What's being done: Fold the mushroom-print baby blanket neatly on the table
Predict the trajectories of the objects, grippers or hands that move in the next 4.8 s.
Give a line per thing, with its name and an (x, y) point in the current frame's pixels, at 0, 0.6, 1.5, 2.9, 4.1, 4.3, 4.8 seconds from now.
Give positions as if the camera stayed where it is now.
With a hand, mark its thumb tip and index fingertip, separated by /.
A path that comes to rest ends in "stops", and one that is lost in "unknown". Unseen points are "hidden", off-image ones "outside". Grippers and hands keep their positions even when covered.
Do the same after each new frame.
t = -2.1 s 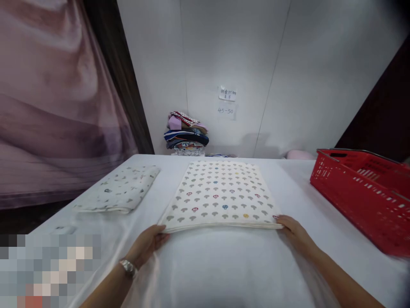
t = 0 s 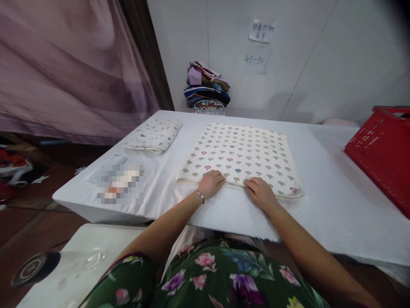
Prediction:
left hand: (224, 180)/(225, 182) (229, 182)/(228, 185) (225, 179)/(228, 180) (229, 183)/(229, 184) (231, 187)/(231, 182) (231, 185)/(230, 184) (228, 182)/(229, 182)

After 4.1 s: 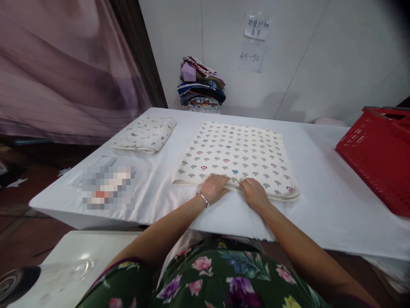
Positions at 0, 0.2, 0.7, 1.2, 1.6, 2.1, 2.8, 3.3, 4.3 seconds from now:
left hand: (228, 188)/(228, 183) (228, 186)/(227, 184) (225, 183)/(227, 183) (225, 188)/(226, 187) (224, 184)/(225, 186) (224, 191)/(224, 187) (208, 183)/(210, 184) (172, 180)/(179, 175) (175, 176)/(171, 176)
right hand: (243, 186)/(240, 187) (242, 186)/(240, 187) (243, 188)/(236, 185) (243, 190)/(236, 189) (238, 192)/(236, 187) (243, 192)/(235, 184) (239, 194)/(234, 191) (237, 197)/(233, 195) (231, 197)/(226, 192)

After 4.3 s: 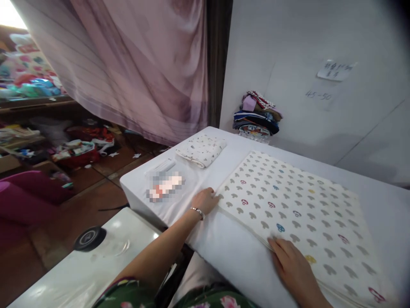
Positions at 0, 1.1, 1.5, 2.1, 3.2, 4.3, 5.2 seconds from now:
cream mushroom-print baby blanket: (293, 208) (286, 195) (286, 200) (283, 195) stops
left hand: (218, 197)/(214, 195) (229, 184)/(227, 178) (237, 186)/(236, 175) (273, 248)/(276, 242) (275, 243)/(276, 240) stops

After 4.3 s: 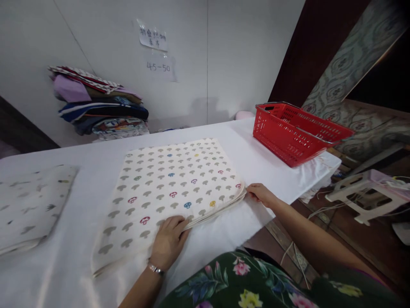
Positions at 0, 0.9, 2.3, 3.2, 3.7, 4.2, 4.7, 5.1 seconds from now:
right hand: (247, 190)/(250, 193) (247, 188)/(249, 192) (241, 189)/(242, 191) (241, 189)/(242, 187) (243, 194)/(246, 194) (245, 191)/(246, 187) stops

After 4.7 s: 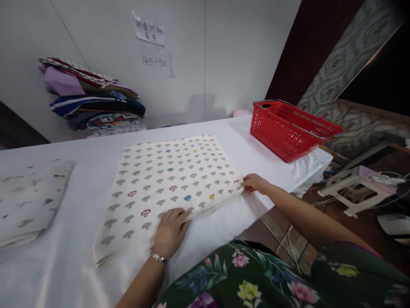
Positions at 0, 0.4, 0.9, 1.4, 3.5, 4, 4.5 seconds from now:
cream mushroom-print baby blanket: (173, 177) (173, 178) (173, 179) (174, 180) (184, 180) stops
left hand: (188, 220)/(190, 215) (188, 220)/(190, 215) (187, 221)/(190, 215) (188, 222)/(191, 217) (139, 209)/(130, 197) (128, 204)/(131, 196) (135, 179)/(124, 172)
right hand: (240, 185)/(242, 184) (238, 184)/(242, 183) (238, 188)/(243, 187) (242, 185)/(245, 185) (228, 184)/(225, 173) (221, 178)/(219, 167) (204, 152)/(205, 147)

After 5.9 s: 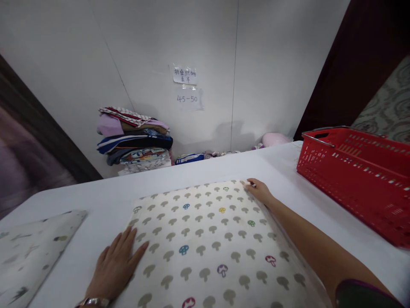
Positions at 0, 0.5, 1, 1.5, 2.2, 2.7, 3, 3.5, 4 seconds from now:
cream mushroom-print baby blanket: (203, 252) (208, 256) (208, 256) (209, 255) stops
left hand: (134, 257)/(140, 239) (144, 248)/(137, 231) (136, 207)/(132, 210) (141, 198)/(138, 201) (172, 203)/(169, 194) (166, 217)/(160, 205) (158, 237)/(154, 223) outside outside
right hand: (249, 187)/(247, 181) (249, 180)/(249, 176) (248, 179)/(250, 181) (246, 177)/(247, 179) (211, 195)/(211, 184) (215, 205)/(214, 193) (217, 211)/(216, 199) (217, 266)/(211, 241) outside/(204, 288)

